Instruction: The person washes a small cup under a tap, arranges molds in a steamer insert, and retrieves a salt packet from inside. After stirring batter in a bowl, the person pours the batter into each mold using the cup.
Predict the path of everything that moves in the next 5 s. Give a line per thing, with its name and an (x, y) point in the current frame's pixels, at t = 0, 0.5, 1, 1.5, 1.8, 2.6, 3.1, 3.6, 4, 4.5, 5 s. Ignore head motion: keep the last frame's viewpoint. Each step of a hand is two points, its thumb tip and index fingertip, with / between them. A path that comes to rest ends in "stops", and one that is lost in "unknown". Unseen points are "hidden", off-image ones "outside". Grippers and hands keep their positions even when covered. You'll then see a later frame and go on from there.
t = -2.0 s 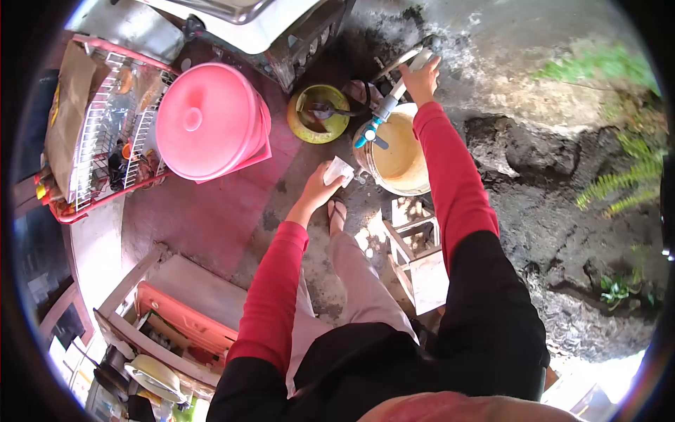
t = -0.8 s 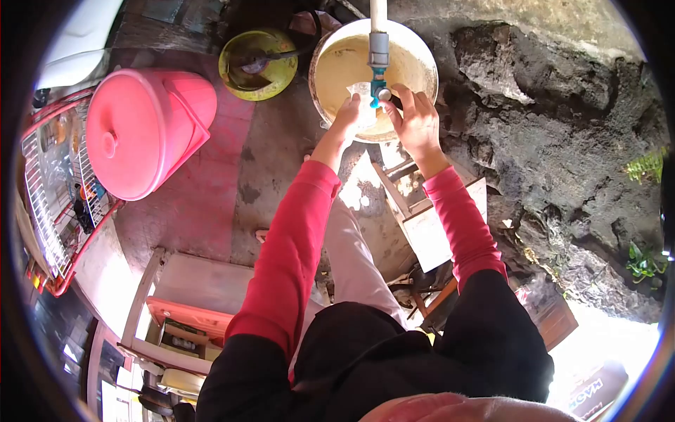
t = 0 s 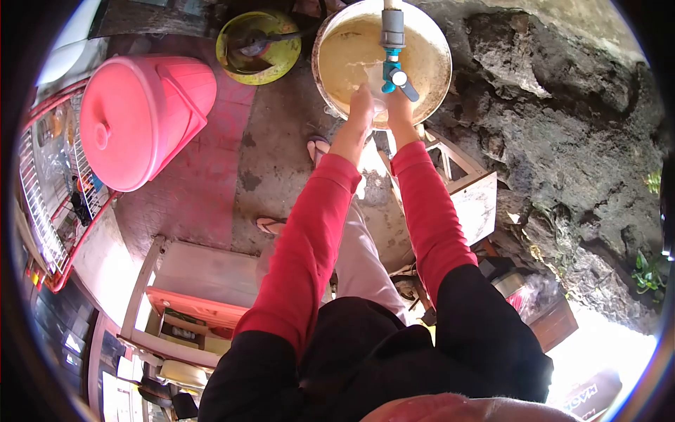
small clear measuring cup: (374, 90) (378, 87) (377, 88) (377, 94) (376, 91) (378, 93) (364, 89) (355, 92) (380, 99) (485, 30) (263, 364)
blue tap with gray lever: (400, 80) (400, 80) (400, 80) (400, 80) (400, 80) (400, 80) (399, 82) (394, 74) (403, 48) (403, 48) hidden
left hand: (367, 79)/(379, 84) (373, 92)/(372, 77) (371, 100)/(377, 79) (369, 101)/(374, 78) (363, 102)/(371, 80) (379, 106)/(367, 82) (379, 99)/(361, 94) (351, 88)/(347, 106) (370, 109)/(357, 95) (228, 348)/(208, 323) (360, 352)/(365, 347)
right hand: (387, 79)/(388, 76) (386, 91)/(388, 83) (370, 105)/(368, 102) (378, 93)/(380, 83) (379, 91)/(377, 91) (390, 90)/(388, 83) (397, 92)/(397, 60) (414, 84)/(391, 68) (413, 90)/(412, 98) outside (157, 315)/(152, 302)

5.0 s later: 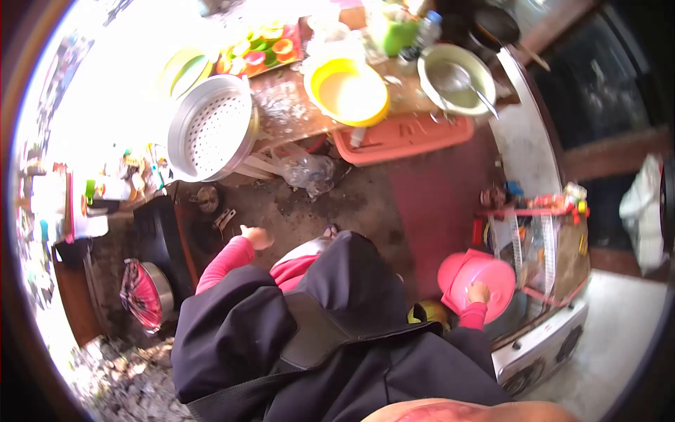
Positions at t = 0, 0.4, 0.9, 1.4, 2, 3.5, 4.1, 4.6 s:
small clear measuring cup: (416, 313) (406, 166) (398, 140) (394, 134) (396, 117) (416, 123) (420, 127) (426, 141)
orange fluted mold: hidden (236, 63) (236, 63) (236, 65) (238, 39) (275, 86) stops
left hand: (275, 241)/(267, 238) (264, 226)/(258, 227) (287, 79)/(288, 74) (237, 49)/(243, 59) (233, 45)/(236, 53) (320, 75)/(321, 67) (300, 52)/(305, 50) (319, 38)/(323, 38)
right hand: (472, 282)/(473, 285) (410, 160)/(419, 167) (399, 130)/(409, 137) (398, 131)/(402, 142) (401, 114)/(406, 124) (422, 121)/(430, 128) (425, 126)/(433, 133) (430, 140)/(437, 146)

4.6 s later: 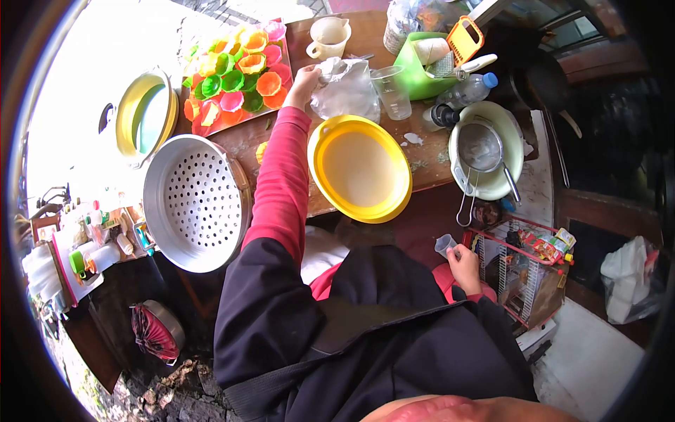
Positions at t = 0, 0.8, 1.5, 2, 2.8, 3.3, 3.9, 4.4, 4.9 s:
small clear measuring cup: (445, 247) (454, 254) (376, 163) (372, 175) (345, 170) (358, 167) (358, 184) (350, 182) (366, 172)
orange fluted mold: (263, 153) (263, 153) (263, 153) (271, 156) (291, 208) (291, 206) (282, 206) (292, 201) (309, 191)
left hand: (320, 72)/(324, 69) (360, 76)/(356, 72) (291, 189)/(260, 169) (284, 165)/(258, 146) (307, 215)/(276, 189) (309, 215)/(270, 187) (301, 215)/(263, 190) (307, 211)/(275, 182) (323, 203)/(292, 168)
right hand: (450, 249)/(454, 253) (457, 245)/(462, 248) (387, 170)/(394, 168) (361, 175)/(356, 163) (345, 180)/(347, 171) (359, 174)/(353, 160) (361, 187)/(356, 176) (355, 177)/(353, 168) (374, 169)/(379, 173)

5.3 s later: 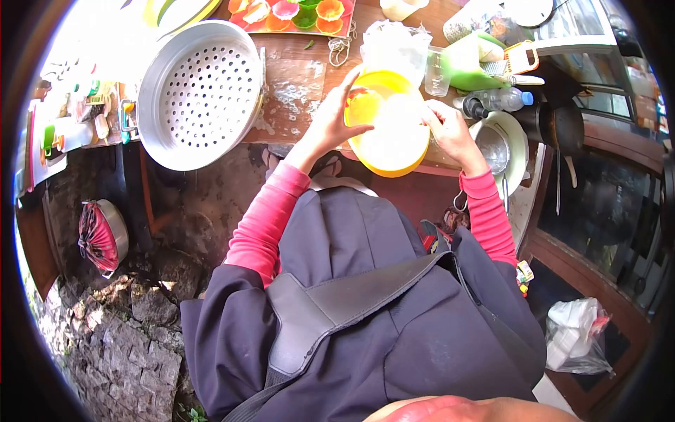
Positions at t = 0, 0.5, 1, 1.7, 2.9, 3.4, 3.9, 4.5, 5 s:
small clear measuring cup: (402, 112) (396, 114) (391, 114) (402, 104) (397, 102) (399, 106) (385, 87) (376, 84) (397, 92)
orange fluted mold: (363, 109) (363, 111) (359, 109) (336, 95) (187, 63) (188, 63) (199, 54) (326, 73) (358, 83)
left hand: (372, 128)/(356, 72) (372, 131)/(356, 73) (366, 130)/(352, 72) (345, 117)/(328, 57) (196, 73)/(179, 51) (200, 72)/(180, 52) (213, 68)/(184, 31) (330, 97)/(318, 25) (362, 105)/(355, 35)
right hand: (423, 112)/(423, 119) (417, 116)/(420, 114) (415, 115)/(420, 116) (423, 109)/(422, 122) (414, 113)/(404, 121) (418, 116)/(406, 123) (408, 94)/(400, 108) (406, 87)/(408, 100) (417, 97)/(424, 100)

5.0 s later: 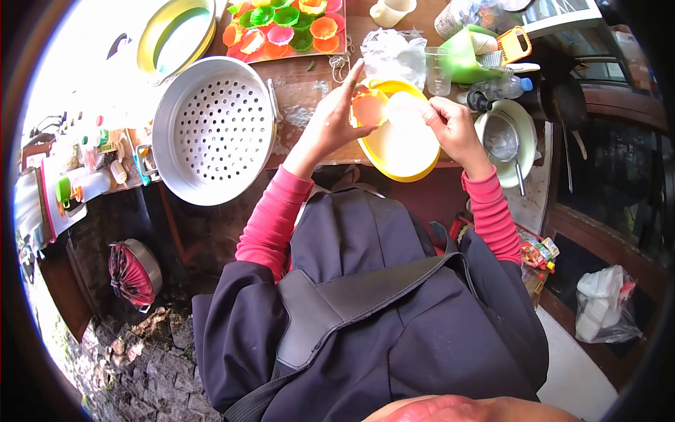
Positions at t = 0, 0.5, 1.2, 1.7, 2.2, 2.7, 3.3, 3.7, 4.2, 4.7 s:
small clear measuring cup: (406, 110) (404, 111) (415, 110) (402, 123) (402, 110) (414, 111) (405, 102) (399, 110) (403, 116) (403, 117)
orange fluted mold: (369, 108) (368, 108) (219, 100) (206, 90) hidden hidden (205, 89) stops
orange fluted mold: (233, 35) (233, 35) (233, 35) (233, 35) (233, 35) (234, 33) (312, 69) (368, 108) (375, 112) (373, 112)
left hand: (376, 126)/(358, 62) (373, 126)/(357, 63) (227, 110)/(191, 84) (209, 96)/(191, 84) (209, 52)/(204, 40) (234, 41)/(228, 20) (316, 86)/(317, 40) (372, 127)/(370, 78) (382, 132)/(379, 83) (378, 132)/(375, 83)
right hand: (425, 112)/(431, 112) (426, 108)/(433, 120) (436, 120)/(429, 132) (423, 129)/(413, 137) (422, 117)/(413, 128) (432, 122)/(423, 133) (427, 107)/(421, 121) (419, 110)/(426, 120) stops

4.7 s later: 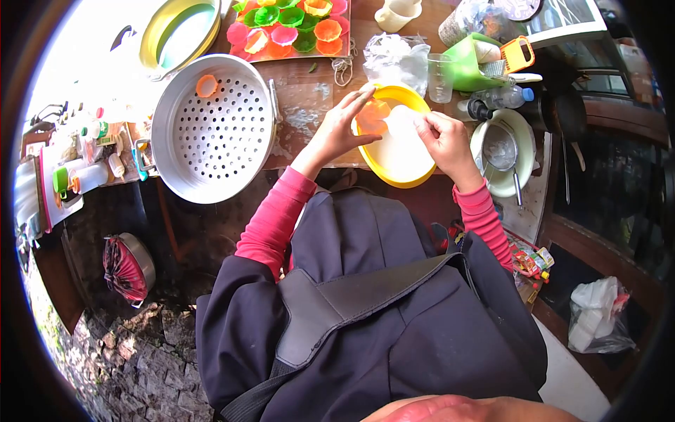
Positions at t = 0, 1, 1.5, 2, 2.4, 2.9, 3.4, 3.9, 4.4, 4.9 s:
small clear measuring cup: (403, 123) (413, 114) (401, 118) (400, 117) (414, 124) (413, 113) (412, 116) (422, 130) (417, 116) (422, 118)
orange fluted mold: (373, 117) (229, 105) (184, 108) stops
orange fluted mold: (256, 41) (256, 41) (256, 41) (256, 41) (257, 40) (231, 93) (229, 84) stops
pink fluted mold: (238, 34) (238, 34) (238, 34) (238, 34) (238, 34) (238, 34) (238, 34) (238, 32) (214, 110) (227, 112)
left hand: (377, 138)/(376, 88) (244, 118)/(217, 88) (194, 114)/(174, 101) (198, 96)/(182, 81) (253, 50)/(249, 42) (228, 103)/(225, 101) (220, 56)/(219, 54) (230, 22)/(232, 23) (205, 106)/(201, 101) (247, 33)/(244, 31)
right hand: (420, 122)/(427, 129) (435, 123)/(426, 134) (419, 125)/(409, 134) (420, 125)/(408, 133) (431, 132)/(421, 142) (431, 122)/(422, 132) (430, 125)/(420, 135) (439, 139)/(429, 149) (435, 124)/(425, 134) (440, 128)/(429, 137)

